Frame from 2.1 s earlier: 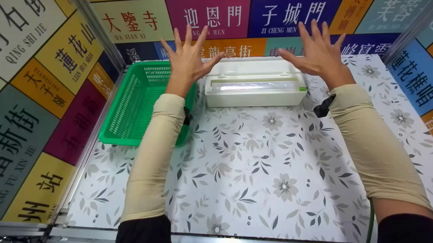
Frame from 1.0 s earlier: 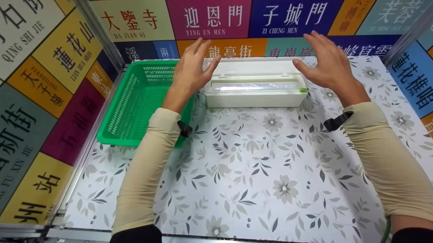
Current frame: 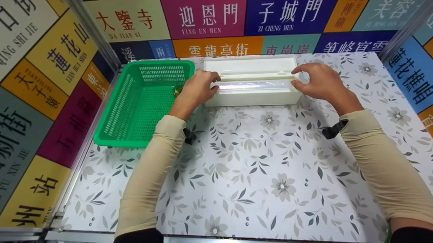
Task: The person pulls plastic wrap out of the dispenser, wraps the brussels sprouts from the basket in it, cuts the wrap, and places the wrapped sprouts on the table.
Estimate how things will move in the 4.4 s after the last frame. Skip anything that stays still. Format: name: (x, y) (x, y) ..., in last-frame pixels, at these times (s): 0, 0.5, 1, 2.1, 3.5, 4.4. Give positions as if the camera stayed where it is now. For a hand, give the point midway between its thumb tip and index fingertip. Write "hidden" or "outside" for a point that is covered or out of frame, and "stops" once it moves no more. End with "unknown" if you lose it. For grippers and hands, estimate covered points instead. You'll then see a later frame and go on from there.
clear plastic wrap sheet: (254, 85) (252, 85) (253, 84) (253, 82) (252, 78) (253, 69)
left hand: (224, 82) (220, 85) (218, 84) (216, 74) (214, 67) (212, 55)
right hand: (296, 75) (293, 83) (296, 75) (297, 69) (297, 60) (300, 48)

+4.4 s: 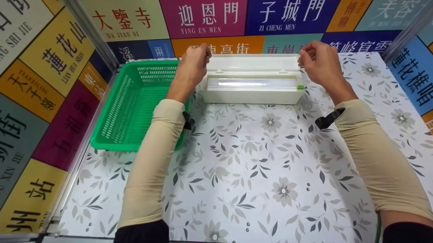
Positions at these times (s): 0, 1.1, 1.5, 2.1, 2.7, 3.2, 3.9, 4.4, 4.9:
clear plastic wrap sheet: (254, 70) (254, 68) (255, 67) (255, 63) (256, 59) (257, 57) (257, 52) (258, 48) (258, 46)
left hand: (212, 56) (213, 48) (213, 45) (213, 38) (212, 31) (211, 26) (209, 16) (208, 10) (206, 6)
right hand: (303, 49) (309, 43) (312, 39) (313, 31) (316, 25) (319, 20) (326, 8) (331, 0) outside

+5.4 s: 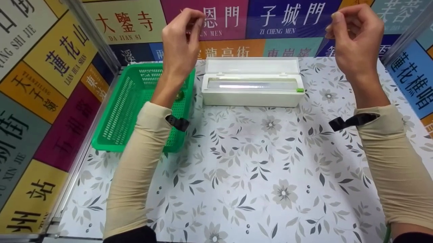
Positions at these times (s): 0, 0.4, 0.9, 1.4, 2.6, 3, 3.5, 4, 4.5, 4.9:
clear plastic wrap sheet: (259, 53) (259, 62) (257, 73) (255, 93) (255, 120) stops
left hand: (208, 17) (207, 35) (204, 62) (207, 88) (215, 140) (215, 142) (219, 143) (212, 115) (183, 72) (183, 69)
right hand: (338, 12) (337, 31) (330, 62) (317, 93) (298, 140) (301, 147) stops

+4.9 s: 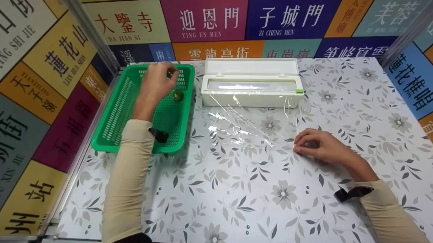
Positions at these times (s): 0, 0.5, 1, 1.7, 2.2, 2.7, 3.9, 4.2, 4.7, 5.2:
green brussels sprout: (178, 96) (180, 95) (180, 95) (180, 96) (178, 88) (179, 73) (218, 75) (229, 82) (244, 107) (252, 125)
left hand: (183, 70) (187, 91) (182, 93) (183, 93) (184, 86) (188, 71) (230, 72) (237, 81) (252, 106) (258, 124)

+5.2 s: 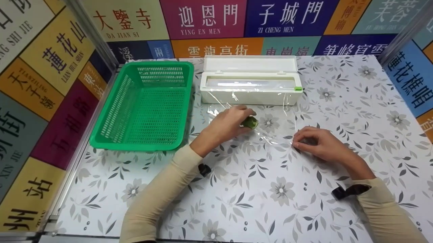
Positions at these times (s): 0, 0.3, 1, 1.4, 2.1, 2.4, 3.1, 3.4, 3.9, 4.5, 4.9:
left hand: (256, 121) (257, 124) (255, 121) (246, 126) (230, 140) (227, 136) (226, 118) (229, 120) (228, 117) (228, 112) (228, 116)
right hand: (298, 142) (298, 142) (298, 143) (298, 142) (298, 130) (298, 127) (299, 120) (299, 119) (298, 117) stops

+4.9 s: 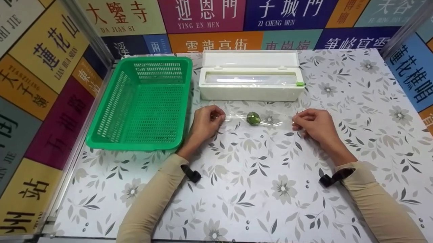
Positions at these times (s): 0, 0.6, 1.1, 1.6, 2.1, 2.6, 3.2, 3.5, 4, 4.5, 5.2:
green brussels sprout: (253, 119) (253, 119) (253, 119) (253, 119) (253, 119) (253, 118) (254, 116) (254, 116) (254, 114) (253, 113) (254, 110)
left hand: (228, 113) (228, 110) (227, 112) (226, 109) (229, 105) (258, 115) (256, 112) (256, 114) (258, 114) (257, 110) (257, 109)
right hand: (297, 115) (300, 110) (300, 111) (303, 110) (296, 108) (263, 116) (257, 115) (258, 115) (259, 112) (260, 111) (262, 107)

